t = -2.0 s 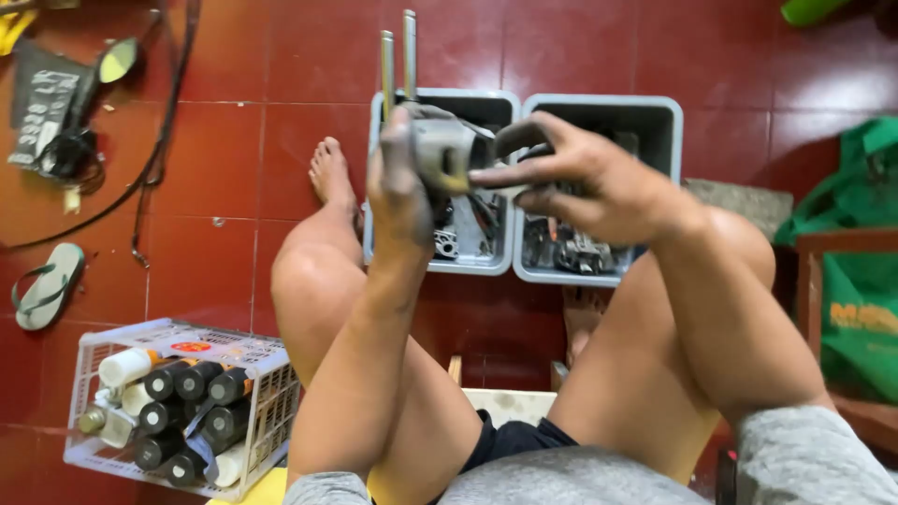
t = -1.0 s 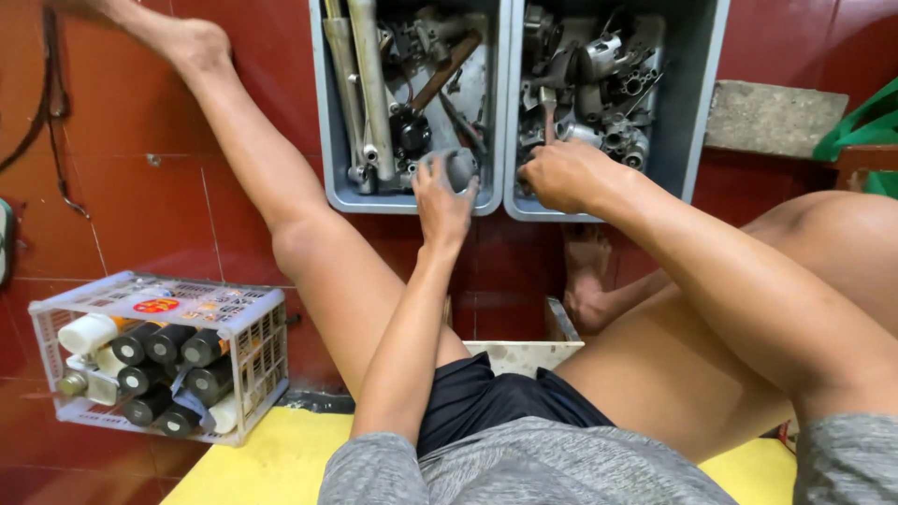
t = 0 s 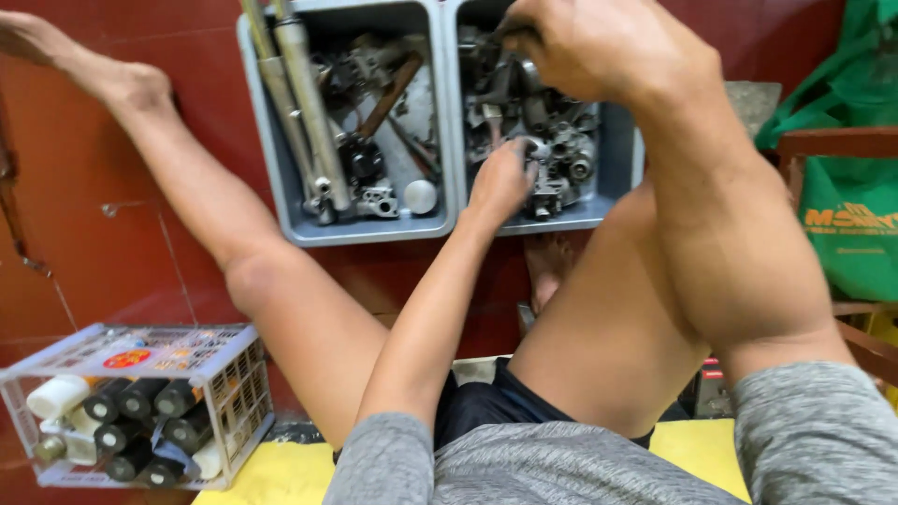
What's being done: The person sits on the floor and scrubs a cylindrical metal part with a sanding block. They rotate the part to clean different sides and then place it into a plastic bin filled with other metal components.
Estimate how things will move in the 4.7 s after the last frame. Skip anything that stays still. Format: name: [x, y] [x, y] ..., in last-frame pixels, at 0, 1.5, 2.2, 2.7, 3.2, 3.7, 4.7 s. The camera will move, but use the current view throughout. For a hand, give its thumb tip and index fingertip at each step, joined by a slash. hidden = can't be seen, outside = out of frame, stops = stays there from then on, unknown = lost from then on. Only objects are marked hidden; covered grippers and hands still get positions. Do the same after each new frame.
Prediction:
silver metal piston: [532, 149] [520, 310] [460, 335] [370, 302] [388, 382] [501, 195] [528, 144]
dark sandpaper piece: [514, 31] [777, 236] [582, 352] [370, 442] [505, 360] [551, 160] [620, 145]
left hand: [531, 167]/[528, 149] [511, 344]/[486, 204] [417, 312]/[442, 260] [292, 316]/[329, 227] [467, 412]/[378, 339] [538, 215]/[493, 175] [529, 201]/[527, 204]
right hand: [522, 44]/[517, 43] [707, 220]/[693, 188] [548, 322]/[531, 300] [373, 462]/[345, 421] [534, 362]/[518, 334] [533, 174]/[532, 156] [644, 123]/[641, 114]

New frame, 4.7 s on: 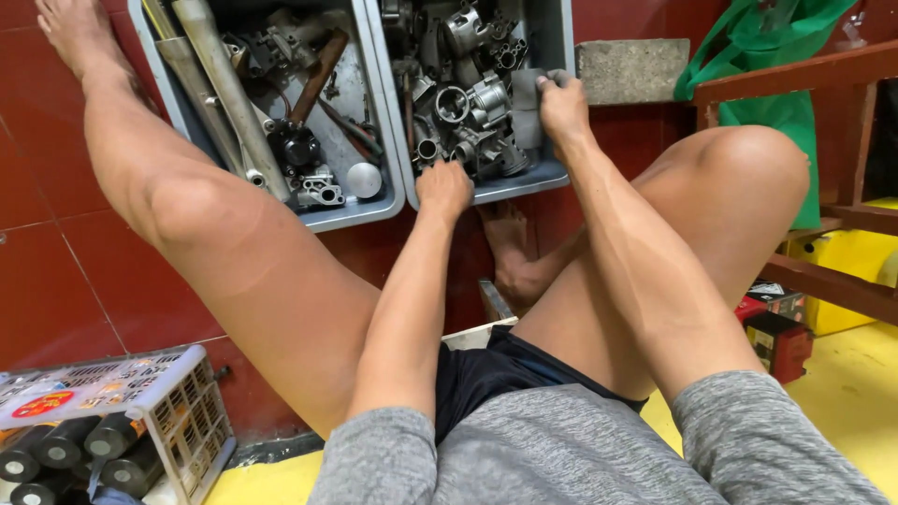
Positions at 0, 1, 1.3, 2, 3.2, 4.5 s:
silver metal piston: hidden [469, 200] [318, 295] [292, 282] [208, 195] [345, 237]
dark sandpaper piece: [528, 107] [589, 101] [510, 123] [508, 139] [527, 140] [342, 340]
left hand: [455, 177]/[453, 182] [405, 249]/[403, 220] [173, 262]/[293, 238] [140, 257]/[292, 240] [116, 214]/[243, 127] [414, 258]/[345, 204]
right hand: [544, 82]/[541, 77] [657, 62]/[625, 38] [569, 69]/[554, 47] [565, 81]/[555, 64] [584, 82]/[580, 69] [351, 430]/[297, 292]

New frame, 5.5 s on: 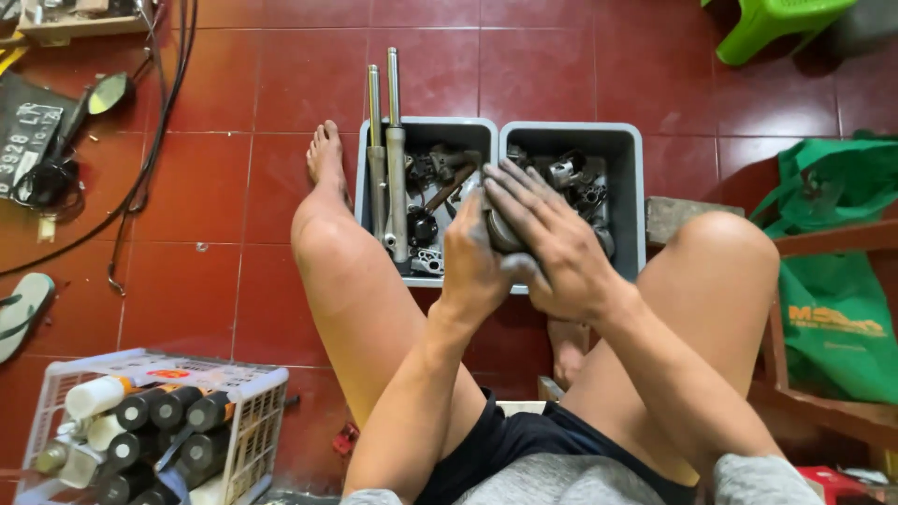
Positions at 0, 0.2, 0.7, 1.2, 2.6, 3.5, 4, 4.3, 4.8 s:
silver metal piston: [501, 222] [482, 208] [486, 213] [495, 221] [509, 214] [504, 217] [502, 218] [494, 217] [527, 242]
left hand: [544, 252]/[512, 193] [524, 228]/[490, 183] [517, 238]/[489, 197] [535, 236]/[509, 212] [548, 266]/[532, 228] [542, 262]/[542, 226] [525, 227]/[508, 189] [501, 223]/[498, 184] [531, 264]/[530, 222]
right hand: [504, 272]/[483, 182] [503, 282]/[487, 187] [515, 328]/[476, 233] [507, 336]/[468, 238] [510, 342]/[470, 215] [514, 276]/[534, 150] [501, 300]/[513, 176] [489, 319]/[493, 188] [511, 274]/[526, 151]

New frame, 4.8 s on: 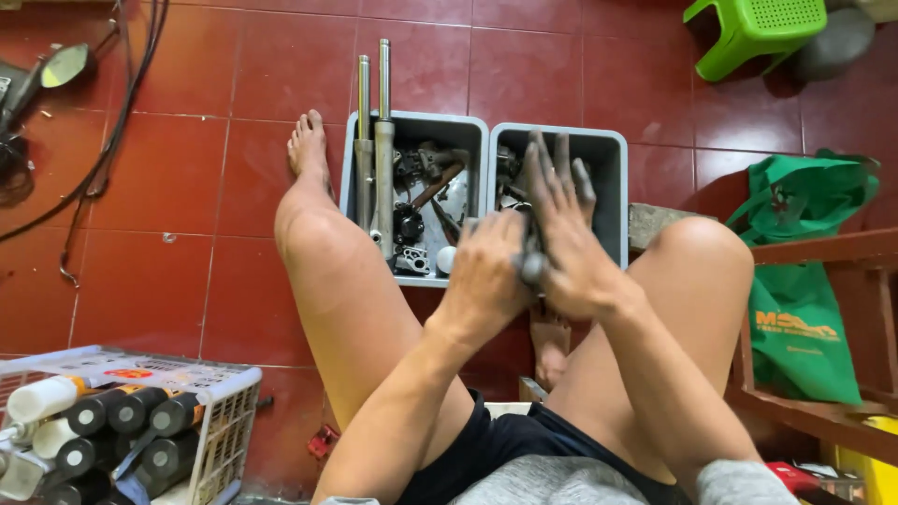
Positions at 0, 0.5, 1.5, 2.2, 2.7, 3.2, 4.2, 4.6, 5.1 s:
silver metal piston: [522, 241] [520, 236] hidden [494, 233] [505, 241] [517, 248] [532, 242] [539, 239] [519, 244]
dark sandpaper piece: [528, 234] [531, 241] hidden hidden hidden [529, 253] [535, 255] [537, 256] [542, 231]
left hand: [525, 264]/[527, 221] [525, 264]/[527, 214] [517, 259]/[529, 222] [514, 240]/[508, 205] [525, 262]/[529, 228] [547, 280]/[534, 223] [549, 279]/[546, 215] [561, 295]/[551, 216] [558, 282]/[543, 214]
right hand: [511, 273]/[528, 149] [518, 264]/[533, 141] [504, 322]/[508, 170] [510, 328]/[488, 205] [503, 306]/[494, 184] [515, 290]/[514, 164] [514, 338]/[480, 220] [707, 220]/[620, 134] [555, 291]/[534, 224]

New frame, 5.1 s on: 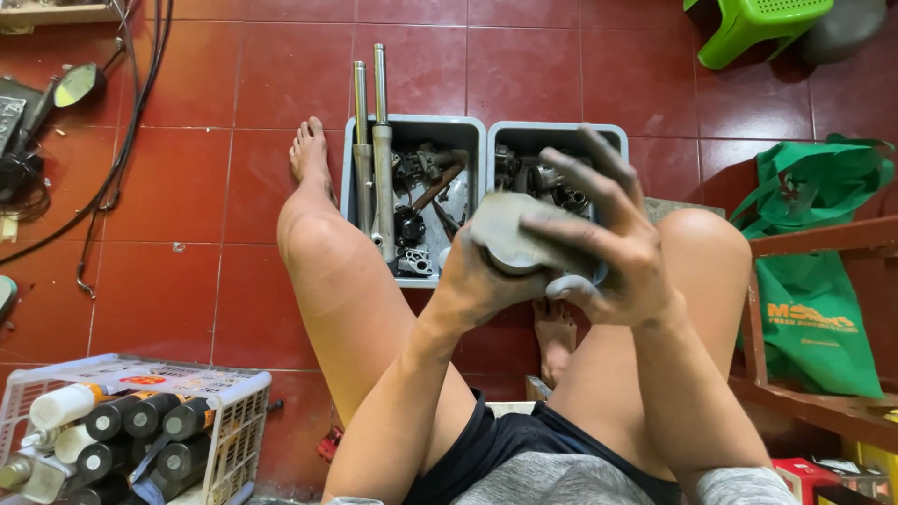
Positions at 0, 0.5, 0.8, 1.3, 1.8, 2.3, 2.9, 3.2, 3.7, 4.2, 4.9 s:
silver metal piston: [511, 244] [514, 245] [510, 247] [488, 230] [506, 253] [542, 260] [541, 243] [559, 244] [542, 248] [538, 245] [546, 233]
dark sandpaper piece: [530, 231] [570, 212] [672, 167] [744, 154] [630, 230] [565, 230] [553, 221] [574, 227] [560, 239] [546, 252] [554, 236]
left hand: [551, 282]/[535, 213] [563, 279]/[516, 199] [511, 259]/[504, 212] [470, 250]/[462, 203] [496, 253]/[516, 210] [506, 240]/[539, 221] [503, 221]/[519, 203] [529, 230]/[529, 205] [510, 213]/[533, 229] [503, 220]/[520, 216] [519, 221]/[526, 216]
right hand: [545, 292]/[523, 225] [602, 210]/[591, 194] [714, 159]/[704, 143] [787, 141]/[794, 117] [645, 228]/[635, 192] [599, 247]/[581, 218] [530, 292]/[538, 203] [541, 296]/[543, 207] [541, 291]/[538, 270] [532, 284]/[530, 222] [546, 278]/[558, 198]

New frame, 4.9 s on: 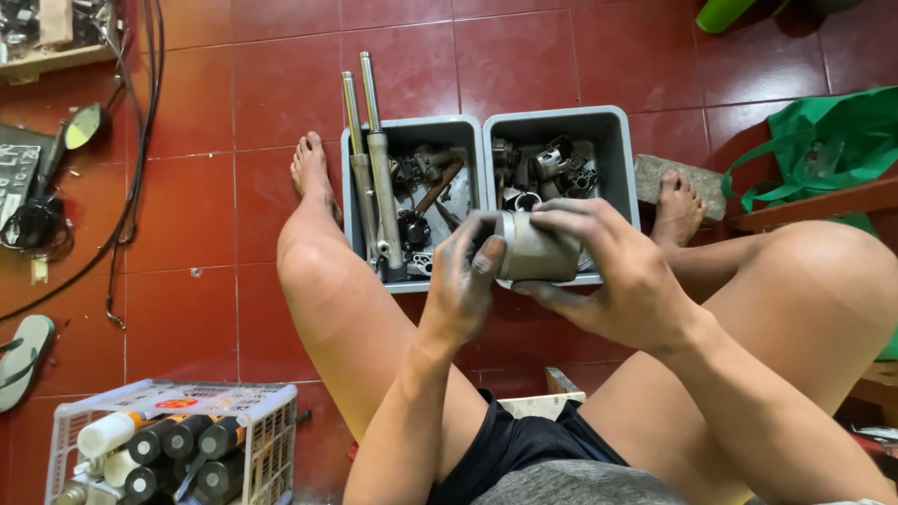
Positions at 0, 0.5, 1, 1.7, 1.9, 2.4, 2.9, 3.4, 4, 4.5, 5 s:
silver metal piston: [533, 247] [529, 253] [545, 270] [539, 243] [531, 242] [525, 255] [523, 244] [543, 239] [513, 236] [526, 233] [522, 240]
dark sandpaper piece: [542, 250] [545, 255] [548, 254] [551, 252] [545, 247] [541, 252] [526, 249] [573, 226] [559, 226] [536, 229] [566, 200]
left hand: [501, 242]/[514, 228] [527, 280]/[512, 233] [556, 305]/[532, 237] [523, 238]/[513, 212] [500, 229]/[508, 213] [508, 260]/[500, 215] [487, 222]/[506, 221] [528, 248]/[529, 200] [558, 257]/[505, 192] [543, 266]/[511, 194] [560, 250]/[508, 199]
right hand: [538, 291]/[540, 212] [542, 292]/[522, 215] [544, 311]/[541, 238] [518, 253]/[540, 157] [524, 272]/[534, 175] [531, 263]/[535, 231] [526, 280]/[522, 199] [547, 269]/[534, 255] [547, 244]/[528, 216] [527, 241]/[540, 192] [534, 196]/[530, 188]

